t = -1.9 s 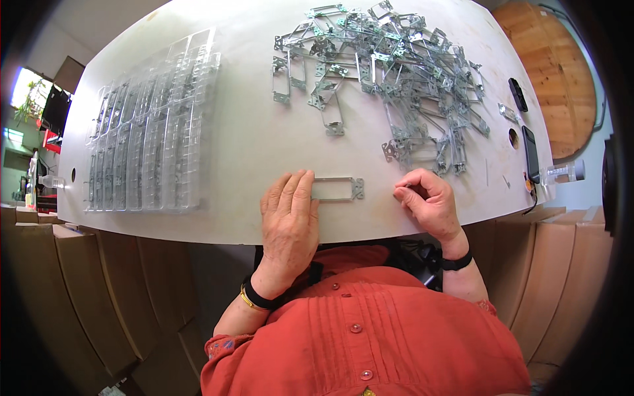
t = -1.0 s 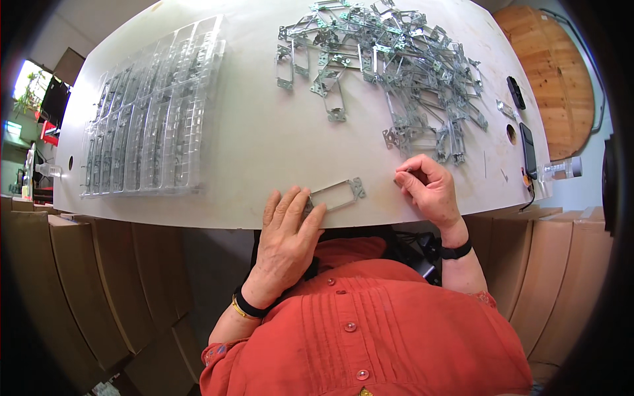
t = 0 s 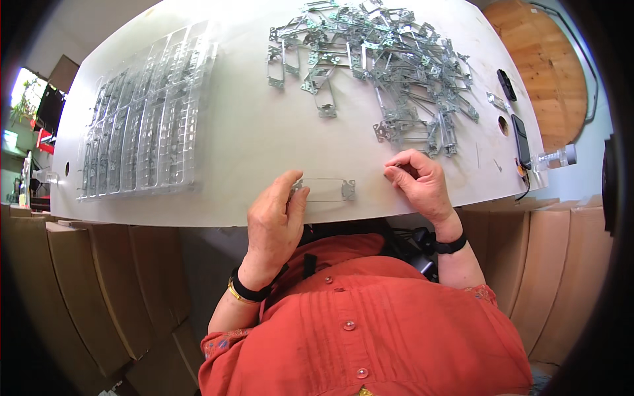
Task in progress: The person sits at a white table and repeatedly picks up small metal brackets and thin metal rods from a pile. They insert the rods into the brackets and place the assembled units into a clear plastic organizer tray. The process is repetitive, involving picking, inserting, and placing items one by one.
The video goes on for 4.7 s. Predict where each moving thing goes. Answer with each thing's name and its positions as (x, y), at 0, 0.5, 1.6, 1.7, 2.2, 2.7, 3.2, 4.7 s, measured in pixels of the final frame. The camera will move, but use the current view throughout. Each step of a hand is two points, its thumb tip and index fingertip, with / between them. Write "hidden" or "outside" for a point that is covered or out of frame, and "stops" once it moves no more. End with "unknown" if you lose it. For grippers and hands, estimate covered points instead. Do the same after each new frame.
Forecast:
small thin metal rod: (387, 166) (362, 178) (354, 178) (354, 179) (356, 177) (354, 176) (352, 176) (351, 181)
left hand: (304, 190)/(299, 173) (311, 200)/(300, 177) (314, 202)/(302, 180) (313, 204)/(300, 180) (313, 202)/(301, 180) stops
right hand: (387, 169)/(388, 167) (366, 180)/(363, 173) (360, 178)/(358, 173) (361, 178)/(359, 173) (362, 176)/(359, 170) (359, 177)/(358, 169) stops

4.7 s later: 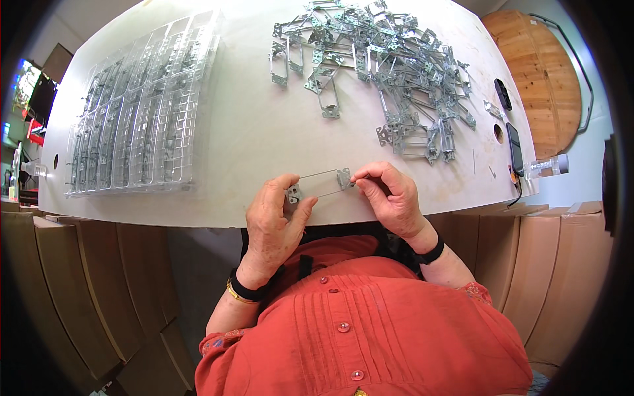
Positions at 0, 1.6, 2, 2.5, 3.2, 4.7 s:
small thin metal rod: (353, 183) (353, 182) (351, 179) (345, 193) (346, 197) (360, 179)
left hand: (310, 200)/(296, 180) (310, 197)/(296, 178) (300, 193)/(293, 168) (303, 174)/(293, 150) (321, 181)/(314, 157) (322, 202)/(320, 175)
right hand: (358, 183)/(360, 175) (357, 183)/(362, 178) (356, 182)/(362, 179) (350, 197)/(357, 192) (346, 205)/(351, 198) (365, 180)/(366, 172)

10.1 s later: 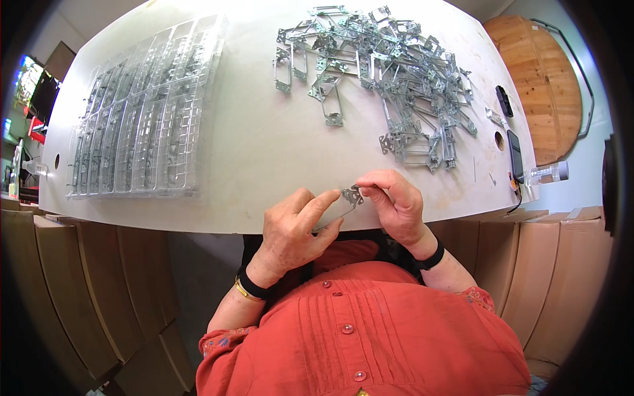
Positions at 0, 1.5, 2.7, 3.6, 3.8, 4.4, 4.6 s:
rectangular metal bracket: (335, 210) hidden (334, 208) (320, 194) (310, 182) (323, 178) (333, 176)

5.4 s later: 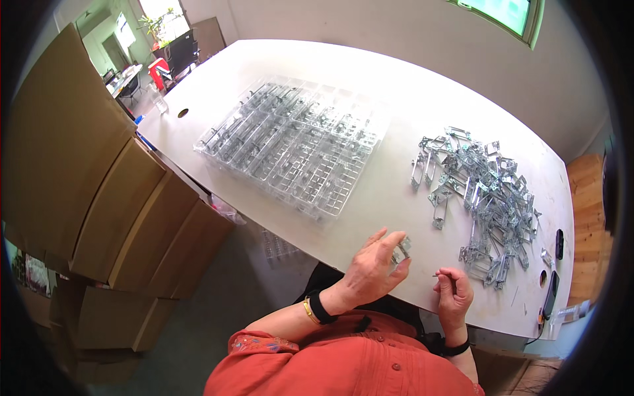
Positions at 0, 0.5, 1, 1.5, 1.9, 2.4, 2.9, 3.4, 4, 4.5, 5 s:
rectangular metal bracket: (399, 250) (389, 259) (392, 250) (394, 254) (394, 249) (394, 252) (395, 251) (395, 253) (390, 247) (390, 247) (392, 252)
small thin metal rod: (436, 274) (436, 275) (433, 274) (432, 275) (435, 274) (442, 278) (449, 272) (445, 271) (435, 271) stops
left hand: (404, 259)/(403, 233) (375, 267)/(377, 250) (366, 249)/(372, 241) (368, 258)/(380, 249) (376, 259)/(382, 251) (377, 266)/(387, 256) (378, 268)/(388, 256) (377, 267)/(384, 259) (376, 259)/(378, 253) (378, 258)/(378, 253) (372, 270)/(376, 267)
right hand: (440, 276)/(441, 272) (439, 275)/(440, 272) (438, 275)/(439, 271) (437, 276)/(438, 272) (440, 276)/(440, 272) (447, 275)/(448, 274) (454, 268)/(455, 270) (452, 267)/(452, 267) (440, 268)/(440, 268) stops

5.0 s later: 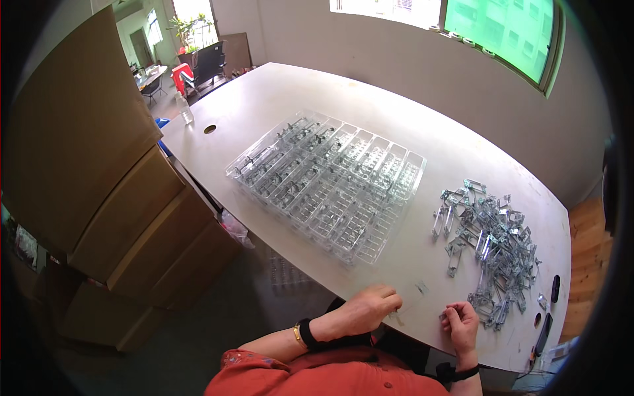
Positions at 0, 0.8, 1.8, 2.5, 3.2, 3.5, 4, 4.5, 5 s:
rectangular metal bracket: (409, 295) (328, 160) (327, 144) (325, 141) (335, 142) hidden hidden hidden hidden
rectangular metal bracket: (454, 260) (454, 260) (454, 260) (454, 260) (454, 260) (454, 260) (454, 260) (446, 255) (428, 278)
small thin metal rod: (445, 311) (439, 312) (440, 313) (440, 313) (440, 312) (441, 312) (436, 315) (441, 331) (442, 332)
left hand: (389, 310)/(394, 308) (318, 157)/(319, 155) (320, 145)/(325, 144) (317, 144)/(322, 142) (325, 149)/(328, 146) (335, 140)/(336, 137) (443, 283)/(446, 270) (438, 272)/(439, 265) (425, 294)/(424, 291)
right hand: (449, 309)/(449, 308) (443, 310)/(442, 308) (444, 312)/(443, 311) (444, 312)/(444, 311) (444, 312)/(444, 309) (444, 311)/(443, 310) (439, 316)/(437, 314) (444, 333)/(442, 330) (445, 335)/(443, 332)

